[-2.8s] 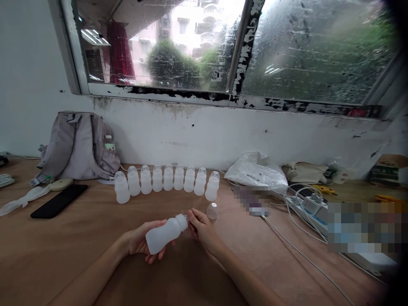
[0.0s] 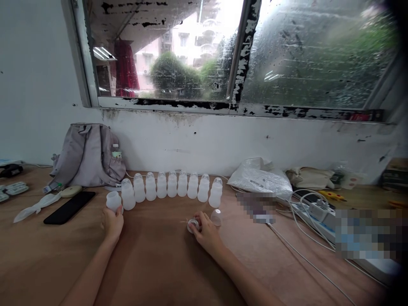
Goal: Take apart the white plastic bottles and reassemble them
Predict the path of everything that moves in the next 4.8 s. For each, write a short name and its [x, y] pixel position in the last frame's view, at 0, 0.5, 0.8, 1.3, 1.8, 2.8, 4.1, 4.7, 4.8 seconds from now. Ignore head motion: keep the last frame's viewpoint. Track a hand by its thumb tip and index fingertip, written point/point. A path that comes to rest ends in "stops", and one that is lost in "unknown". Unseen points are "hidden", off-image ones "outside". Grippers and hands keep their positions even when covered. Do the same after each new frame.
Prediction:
white screw ring: [193, 225] [191, 223] [191, 219] [189, 225] [165, 212] hidden hidden [158, 210] [158, 210]
clear silicone nipple: [197, 224] [196, 221] [197, 220] [195, 222] [192, 219] [184, 213] stops
white plastic bottle body: [128, 196] [128, 196] [128, 196] [128, 196] [128, 196] [128, 196] [173, 214] [184, 213] [188, 220]
clear dome cap: [126, 183] [126, 183] [126, 183] [126, 183] [126, 183] [126, 183] [166, 197] [190, 201] [192, 204]
white screw ring: [127, 187] [127, 187] [127, 187] [127, 187] [127, 187] [127, 187] [168, 202] [188, 205] [190, 209]
right hand: [193, 223]/[193, 219] [195, 219]/[195, 221] [195, 223]/[196, 219] [197, 227]/[194, 222] [191, 222]/[192, 217] [202, 210]/[199, 209] [201, 209]/[196, 208] [199, 201]/[194, 200] [198, 201]/[193, 202]

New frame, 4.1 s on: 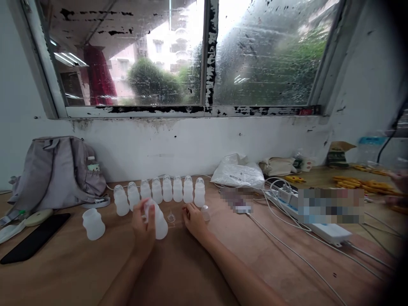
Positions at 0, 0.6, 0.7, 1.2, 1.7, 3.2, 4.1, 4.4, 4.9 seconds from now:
white plastic bottle body: [157, 223] [171, 218] [175, 225] [174, 238] [184, 248] [177, 243] [171, 232] [175, 234] [177, 240]
clear dome cap: [148, 207] [174, 205] [177, 208] [179, 209] [186, 216] [194, 203] [196, 211] stops
white screw ring: [151, 211] [173, 210] [176, 213] [178, 216] [186, 223] [180, 219] [167, 213] [177, 218] [179, 222]
clear silicone nipple: hidden hidden hidden hidden hidden [181, 210] [165, 206] [166, 206] [169, 205]
left hand: [150, 206]/[147, 199] [177, 223]/[171, 210] [180, 228]/[176, 214] [181, 227]/[182, 228] [192, 235]/[191, 236] [178, 227]/[188, 224] [173, 219]/[175, 216] [183, 235]/[178, 217] [186, 238]/[182, 236]
right hand: [186, 212]/[182, 212] [182, 205]/[178, 204] [181, 204]/[177, 207] [182, 203]/[180, 209] [181, 205]/[183, 214] [198, 194]/[194, 197] [194, 209]/[189, 203] [172, 212]/[173, 204] [172, 216]/[172, 216]

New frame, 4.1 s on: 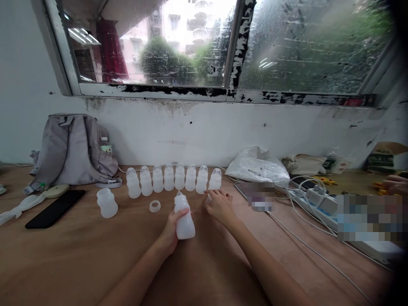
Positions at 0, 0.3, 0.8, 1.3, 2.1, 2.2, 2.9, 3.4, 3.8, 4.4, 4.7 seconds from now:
white plastic bottle body: [184, 221] [190, 224] [191, 230] [184, 226] [188, 230] [187, 230] [123, 189] [123, 194] [122, 196] stops
white screw ring: [180, 201] [191, 208] [193, 211] [187, 200] [194, 205] [196, 204] [185, 220] [186, 222] [185, 220] [184, 218] [178, 219]
clear silicone nipple: [179, 194] [181, 194] [185, 193] [188, 193] [197, 198] [199, 198] [186, 212] [187, 215] [186, 216] stops
left hand: [188, 208]/[189, 205] [198, 225]/[192, 207] [201, 229]/[196, 226] [186, 209]/[198, 217] [188, 204]/[198, 222] [188, 204]/[195, 216] [130, 183]/[120, 176] [129, 187]/[119, 183] [129, 189]/[119, 182] [188, 228]/[186, 211] [182, 226]/[183, 215]
right hand: [209, 200]/[203, 194] [188, 201]/[188, 193] [187, 205]/[187, 205] [195, 200]/[187, 196] [200, 194]/[197, 198] [201, 193]/[197, 195] [185, 207]/[185, 213] [186, 211]/[185, 216] [181, 220]/[183, 213] [182, 218]/[186, 219] [178, 223]/[185, 219]

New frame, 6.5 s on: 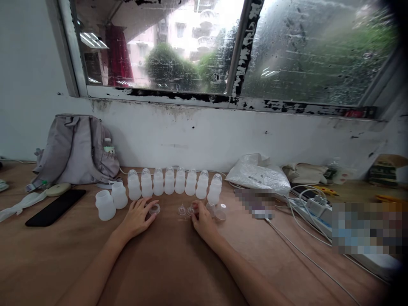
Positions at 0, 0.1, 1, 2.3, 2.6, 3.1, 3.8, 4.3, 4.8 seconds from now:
white plastic bottle body: [134, 187] [134, 187] [135, 188] [181, 221] [179, 229] [172, 224] [187, 234] [181, 245] [187, 230]
clear dome cap: [132, 173] [132, 173] [133, 173] [194, 209] [193, 208] [201, 204] [202, 208] stops
white screw ring: [133, 178] [133, 178] [134, 177] [190, 212] [189, 213] [177, 205] [189, 217] stops
left hand: [155, 213]/[158, 201] [157, 215]/[161, 202] [136, 175]/[134, 168] [180, 228]/[185, 205] [186, 234]/[188, 216] [181, 220]/[180, 212] [194, 239]/[191, 225] [185, 229]/[199, 235] [192, 235]/[191, 215]
right hand: [194, 214]/[191, 205] [193, 214]/[191, 205] [192, 213]/[189, 205] [194, 208]/[191, 199] [197, 202]/[192, 201] [201, 201]/[200, 194] [185, 208]/[184, 207] [187, 208]/[185, 207] [184, 209]/[185, 210]

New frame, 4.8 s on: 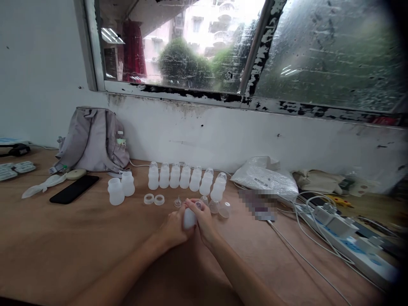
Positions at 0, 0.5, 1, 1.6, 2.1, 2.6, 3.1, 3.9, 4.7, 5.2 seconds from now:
white plastic bottle body: [189, 219] [183, 212] [175, 223] [175, 224] [164, 192] [141, 176] stops
white screw ring: [194, 209] [192, 207] [190, 204] [190, 205] [189, 209] [183, 219] [183, 219] [179, 219] [170, 203] [168, 201]
clear silicone nipple: hidden hidden [194, 200] [195, 201] [193, 206] [186, 214] [186, 215] [183, 215] [193, 208] [193, 205]
left hand: [193, 224]/[194, 207] [185, 218]/[185, 205] [184, 203]/[189, 216] [184, 205]/[189, 217] [170, 187]/[164, 181] [150, 171]/[141, 166] [148, 172]/[141, 165] [178, 228]/[185, 211] [169, 210]/[173, 198] [168, 204]/[170, 194]
right hand: [188, 200]/[188, 202] [189, 201]/[191, 205] [197, 197]/[191, 199] [197, 198]/[195, 197] [194, 201]/[193, 202] [182, 215]/[182, 213] [181, 218]/[183, 214] [186, 222]/[180, 214] [196, 211]/[189, 205] [195, 206]/[189, 200]

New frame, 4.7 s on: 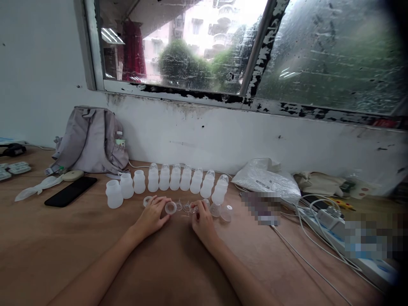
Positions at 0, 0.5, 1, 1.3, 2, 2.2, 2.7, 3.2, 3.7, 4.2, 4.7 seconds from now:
white plastic bottle with cap: [153, 178] [153, 178] [153, 178] [153, 178] [153, 178] [153, 178] [153, 178] [153, 179] [157, 188] [168, 221] [173, 223]
left hand: [170, 214]/[174, 202] [169, 208]/[170, 197] [166, 206]/[170, 197] [168, 208]/[171, 201] [165, 208]/[167, 202] [164, 207]/[166, 203] [160, 203]/[164, 197] [155, 172]/[156, 162] [167, 185]/[171, 175] [188, 225]/[192, 206] [174, 208]/[169, 217]
right hand: [197, 215]/[190, 209] [196, 210]/[189, 203] [197, 209]/[194, 205] [199, 206]/[195, 204] [198, 206]/[193, 204] [198, 205]/[193, 205] [199, 206]/[197, 201] [203, 205]/[201, 202] [204, 204]/[203, 197] [187, 211]/[185, 217] [182, 217]/[183, 226]

